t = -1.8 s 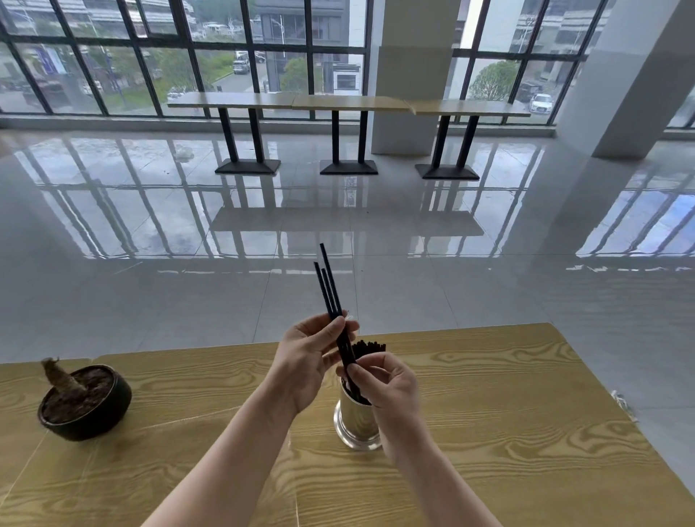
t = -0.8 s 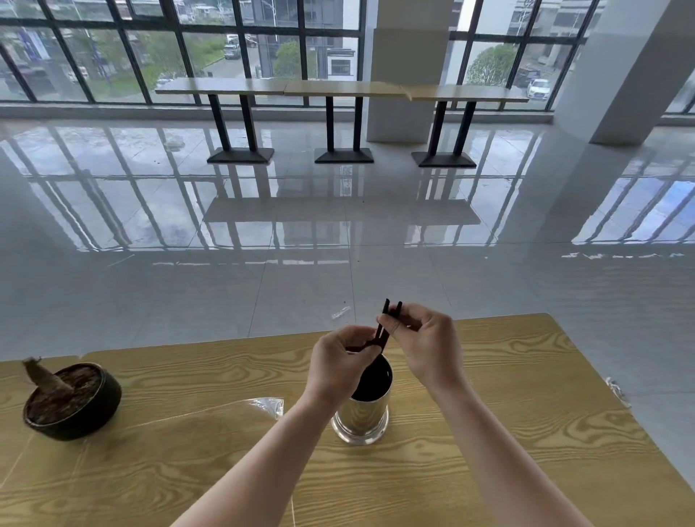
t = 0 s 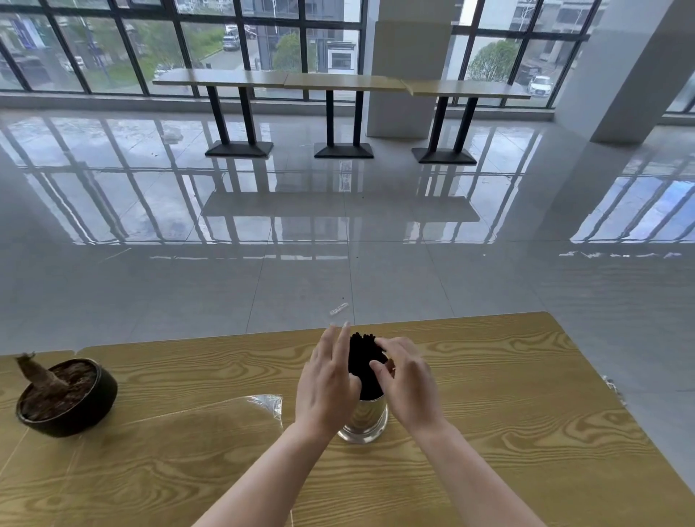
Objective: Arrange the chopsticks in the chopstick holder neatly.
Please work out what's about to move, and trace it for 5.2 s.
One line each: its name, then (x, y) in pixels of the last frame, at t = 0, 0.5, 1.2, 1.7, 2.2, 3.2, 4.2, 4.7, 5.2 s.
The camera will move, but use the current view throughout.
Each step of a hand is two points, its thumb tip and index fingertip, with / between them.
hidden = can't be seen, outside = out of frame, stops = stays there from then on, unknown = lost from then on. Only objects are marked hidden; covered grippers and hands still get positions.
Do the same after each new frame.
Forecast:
left hand: (347, 374)/(344, 322) (348, 376)/(351, 330) (344, 358)/(332, 335) (351, 351)/(344, 334) (348, 347)/(351, 339) (351, 327)/(353, 325) (333, 345)/(336, 328) (347, 340)/(347, 332) (342, 346)/(342, 340)
right hand: (373, 364)/(377, 337) (374, 358)/(365, 351) (371, 333)/(364, 326) (366, 336)/(346, 324) (356, 338)/(354, 337) (354, 323)/(349, 321) (369, 316)/(367, 310) (372, 310)/(366, 301) (347, 338)/(341, 336)

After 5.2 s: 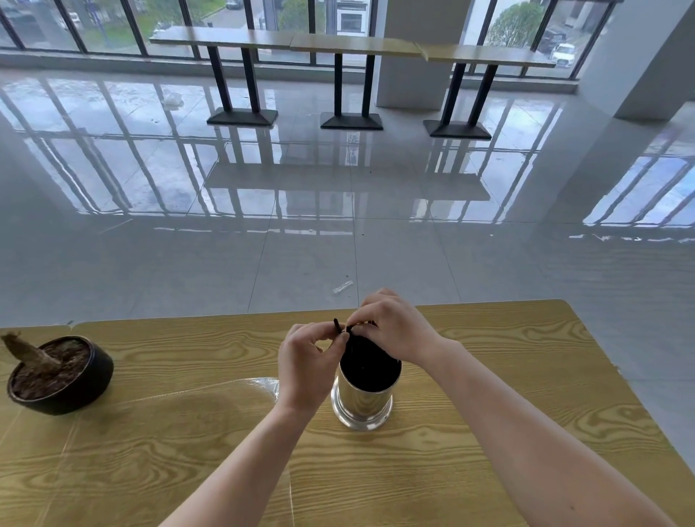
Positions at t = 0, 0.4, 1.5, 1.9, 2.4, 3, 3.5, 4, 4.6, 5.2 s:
small bunch of black chopsticks: (345, 341) (353, 339) (352, 338) (355, 334) (366, 323) (367, 322) (349, 303) (335, 291) (408, 322) (383, 340)
left hand: (347, 335)/(348, 328) (356, 322)/(358, 325) (354, 325)/(353, 322) (357, 319)/(357, 315) (373, 304)/(377, 302) (373, 307)/(373, 310) (341, 278)/(345, 279) (289, 283)/(288, 284) (330, 342)/(330, 341) (352, 366)/(336, 332)
right hand: (353, 326)/(347, 323) (352, 312)/(348, 312) (370, 319)/(368, 325) (372, 300)/(372, 301) (367, 284)/(365, 284) (376, 299)/(374, 288) (405, 307)/(402, 299) (392, 338)/(383, 327) (432, 301)/(427, 313) (377, 332)/(386, 339)

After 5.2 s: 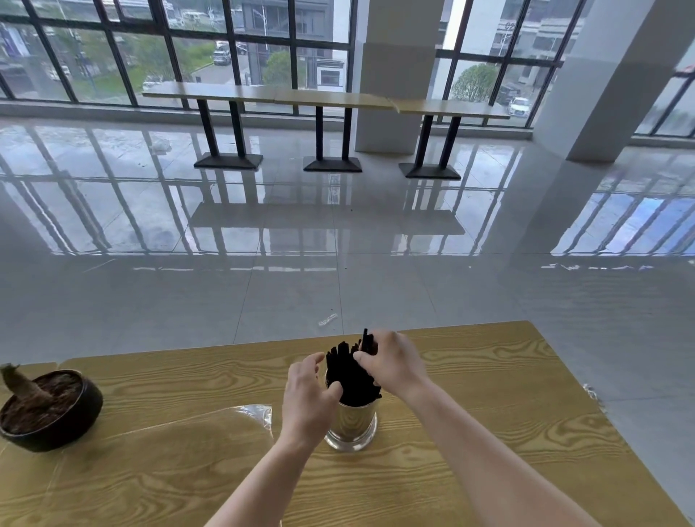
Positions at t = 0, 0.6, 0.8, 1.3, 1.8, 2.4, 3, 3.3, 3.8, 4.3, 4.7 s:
left hand: (338, 382)/(323, 352) (340, 387)/(322, 347) (348, 396)/(318, 345) (357, 390)/(311, 345) (340, 366)/(330, 346) (345, 357)/(352, 356) (339, 362)/(317, 342) (337, 372)/(311, 339) (337, 379)/(318, 336) (342, 378)/(320, 339) (340, 377)/(325, 332)
right hand: (359, 350)/(367, 355) (385, 355)/(382, 347) (405, 353)/(404, 342) (355, 392)/(364, 364) (359, 351)/(373, 339) (349, 354)/(350, 359) (357, 354)/(362, 346) (358, 357)/(363, 332) (362, 362)/(369, 325) (355, 365)/(368, 326) (350, 364)/(360, 324)

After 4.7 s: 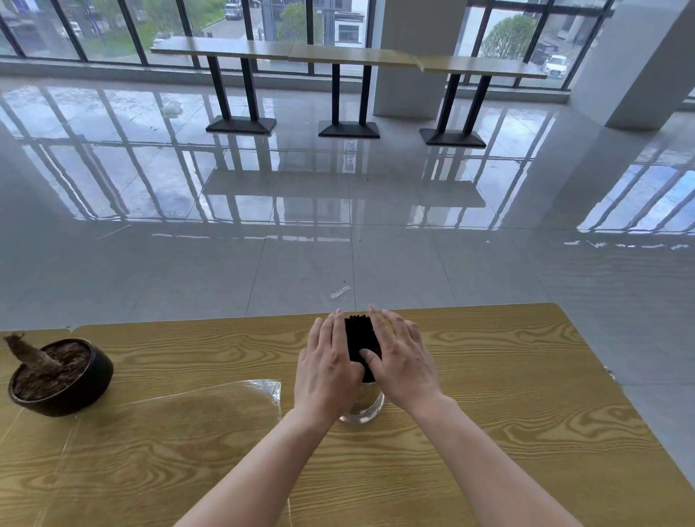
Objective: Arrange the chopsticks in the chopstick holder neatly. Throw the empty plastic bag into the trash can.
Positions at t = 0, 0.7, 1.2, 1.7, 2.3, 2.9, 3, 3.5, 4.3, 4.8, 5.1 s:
clear plastic bag: (170, 451) (170, 451) (170, 451) (170, 451) (170, 451) (170, 451) (170, 451) (181, 478) (185, 476) (137, 508) (156, 509)
left hand: (352, 359)/(336, 310) (361, 353)/(336, 318) (354, 356)/(326, 324) (359, 358)/(334, 325) (339, 357)/(314, 316) (222, 417)/(204, 364) (195, 436)/(176, 382) (85, 524)/(53, 489) outside outside outside
right hand: (363, 346)/(375, 304) (370, 349)/(383, 318) (372, 350)/(387, 321) (371, 349)/(380, 323) (368, 346)/(379, 318) (272, 393)/(276, 357) (252, 408)/(257, 373) (247, 445)/(270, 415) (256, 426)/(260, 421) (95, 473)/(89, 473) (204, 462)/(229, 439)

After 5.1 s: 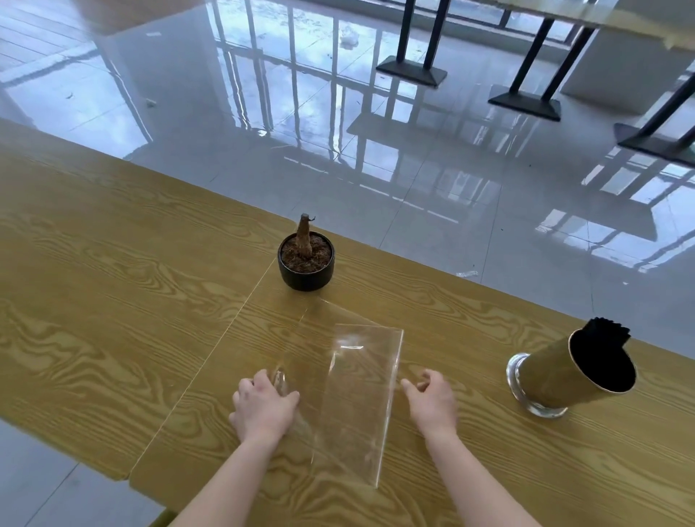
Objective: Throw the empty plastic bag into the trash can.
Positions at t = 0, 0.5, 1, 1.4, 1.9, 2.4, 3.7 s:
clear plastic bag: (339, 391) (330, 383) (321, 359) (301, 370) (152, 499) outside outside
left hand: (295, 389)/(260, 371) (292, 386)/(268, 378) (280, 371)/(275, 361) (272, 412)/(253, 386) outside outside outside
right hand: (407, 380)/(424, 370) (363, 366)/(363, 370) (342, 340)/(337, 340) (349, 355)/(351, 360) (202, 470)/(210, 427) outside (216, 521)/(210, 515)

